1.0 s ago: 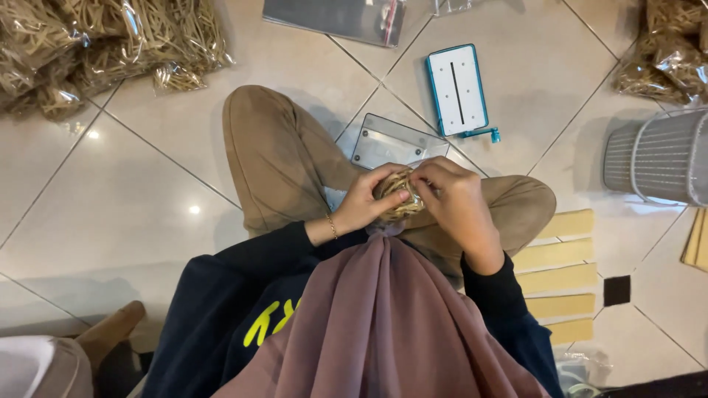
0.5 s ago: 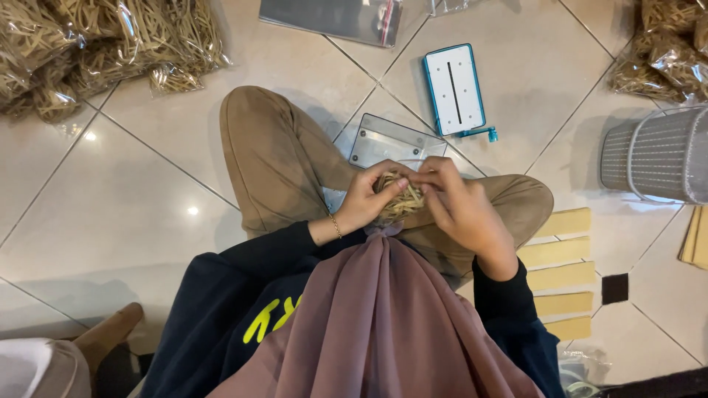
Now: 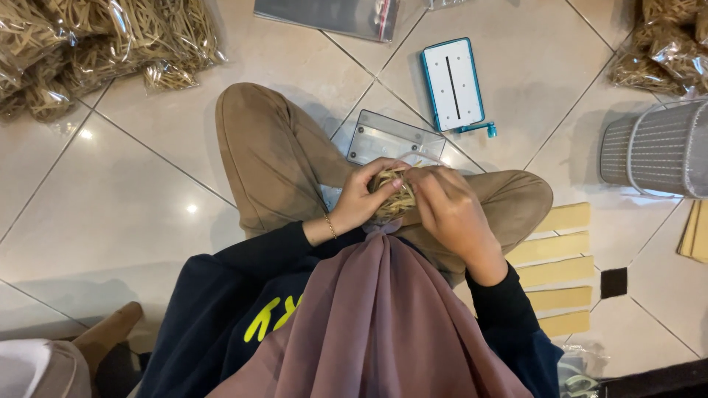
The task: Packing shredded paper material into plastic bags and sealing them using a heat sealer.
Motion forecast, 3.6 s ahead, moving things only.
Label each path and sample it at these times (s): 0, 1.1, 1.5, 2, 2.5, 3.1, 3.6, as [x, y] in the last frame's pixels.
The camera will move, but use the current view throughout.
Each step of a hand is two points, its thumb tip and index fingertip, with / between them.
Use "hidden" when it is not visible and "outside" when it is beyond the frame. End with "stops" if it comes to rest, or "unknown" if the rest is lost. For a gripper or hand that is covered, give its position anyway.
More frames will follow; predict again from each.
clear plastic bag of shredded brown paper: [393, 192] [390, 195] [392, 200] [402, 204] [407, 207] [415, 197] [398, 183]
thin clear adhesive backing strip: hidden hidden hidden hidden hidden [462, 171] [507, 173]
left hand: [403, 179]/[409, 165] [393, 160]/[408, 150] [395, 163]/[406, 158] [408, 184]/[417, 174] [413, 189]/[420, 178] [409, 173]/[426, 168] [385, 152]/[400, 148]
right hand: [410, 183]/[406, 181] [409, 176]/[407, 174] [413, 161]/[408, 162] [413, 168]/[414, 170] [424, 170]/[419, 173] [501, 152]/[495, 154] [539, 168]/[538, 170]

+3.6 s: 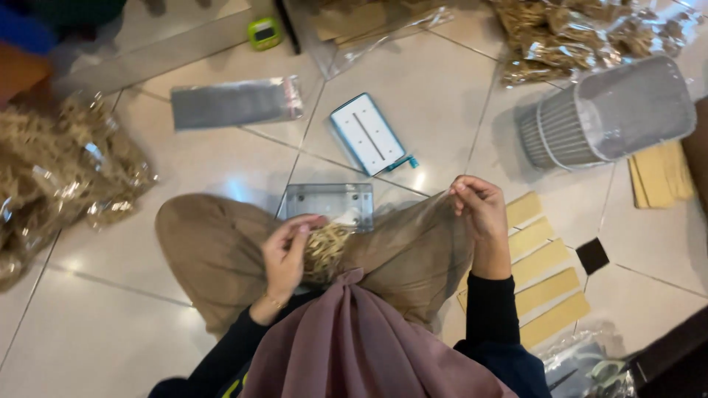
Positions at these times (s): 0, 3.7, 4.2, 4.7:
clear plastic bag of shredded brown paper: [324, 248] [330, 297] [315, 303] [342, 280]
left hand: [303, 224]/[316, 216] [367, 352]/[385, 357] [356, 345]/[375, 347] [324, 270]/[335, 264]

